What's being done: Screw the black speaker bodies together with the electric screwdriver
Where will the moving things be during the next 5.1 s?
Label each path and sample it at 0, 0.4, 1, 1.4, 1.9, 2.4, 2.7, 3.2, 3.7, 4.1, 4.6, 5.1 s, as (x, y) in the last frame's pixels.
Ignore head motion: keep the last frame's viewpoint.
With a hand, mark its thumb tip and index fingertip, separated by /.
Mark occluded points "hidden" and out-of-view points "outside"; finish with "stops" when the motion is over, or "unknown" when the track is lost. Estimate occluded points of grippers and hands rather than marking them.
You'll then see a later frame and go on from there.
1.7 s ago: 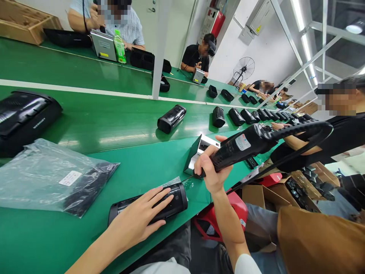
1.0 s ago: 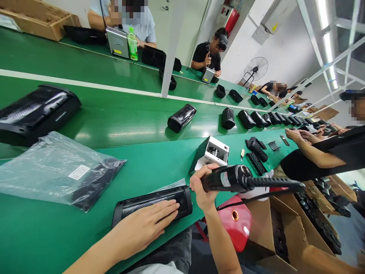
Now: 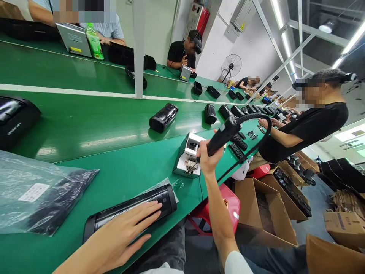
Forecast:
black electric screwdriver: (221, 137) (247, 152) (191, 146) (200, 148) (177, 163) (195, 165) (205, 165) (225, 141) (196, 154) (134, 148) hidden hidden
black speaker body: (131, 215) (132, 214) (134, 215) (135, 214) (134, 217) (133, 216) (130, 217) (129, 219) (137, 217) (137, 217) (139, 217) (133, 221)
left hand: (143, 230)/(163, 215) (144, 233)/(163, 216) (144, 237)/(163, 216) (144, 238)/(163, 216) (145, 238)/(162, 215) (149, 238)/(162, 215) (143, 227)/(163, 213) (108, 234)/(94, 202) (114, 243)/(100, 205) (119, 243)/(103, 204) (120, 243)/(107, 206) (113, 236)/(102, 205)
right hand: (201, 140)/(211, 136) (199, 160)/(213, 147) (149, 165)/(171, 139) (152, 167)/(168, 148) (148, 174)/(162, 161) unknown

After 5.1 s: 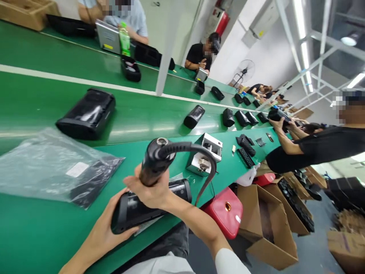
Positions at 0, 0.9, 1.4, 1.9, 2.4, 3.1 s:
black electric screwdriver: hidden (280, 157) (150, 132) (133, 158) (201, 151) (258, 145)
black speaker body: (152, 208) (153, 204) (154, 205) (157, 203) (157, 204) (146, 200)
left hand: (135, 218)/(126, 190) (137, 218)/(125, 188) (142, 226)/(129, 189) (141, 225)/(131, 190) (142, 224)/(133, 191) (134, 214)/(118, 187)

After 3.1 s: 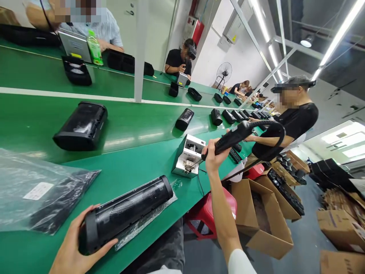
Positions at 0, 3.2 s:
black electric screwdriver: (231, 139) (223, 226)
right hand: (210, 140)/(218, 140) (160, 221)/(188, 185)

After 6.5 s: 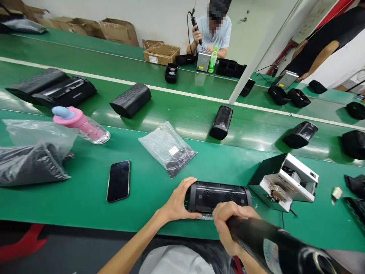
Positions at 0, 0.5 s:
black speaker body: (218, 199) (207, 192)
left hand: (200, 220)/(196, 179) (193, 197)/(190, 171)

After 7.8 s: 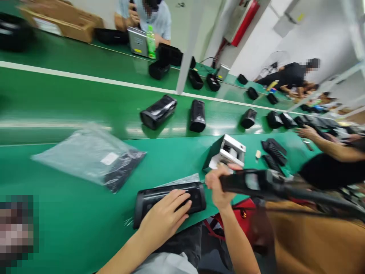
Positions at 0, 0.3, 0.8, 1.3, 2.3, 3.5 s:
black electric screwdriver: (251, 183) (239, 176) (343, 177) (296, 153) (279, 165) (227, 175)
black speaker body: (170, 204) (177, 202) (165, 202) (166, 204) (168, 204) (165, 203)
right hand: (214, 171)/(220, 172) (209, 171)/(221, 172) (265, 162)/(257, 166) (262, 146)/(280, 140) (220, 166)/(233, 157) (205, 186)/(209, 163)

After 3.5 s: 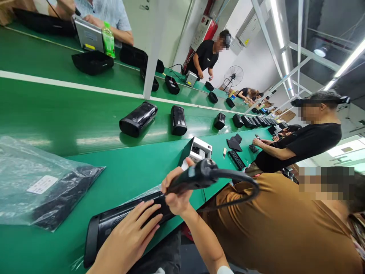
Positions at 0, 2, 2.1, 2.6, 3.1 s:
black electric screwdriver: (191, 178) hidden hidden hidden (263, 180)
black speaker body: (130, 225) (134, 226) (132, 227) (134, 223) (137, 218)
left hand: (155, 223)/(162, 215) (159, 229)/(170, 218) (160, 231)/(170, 221) unknown

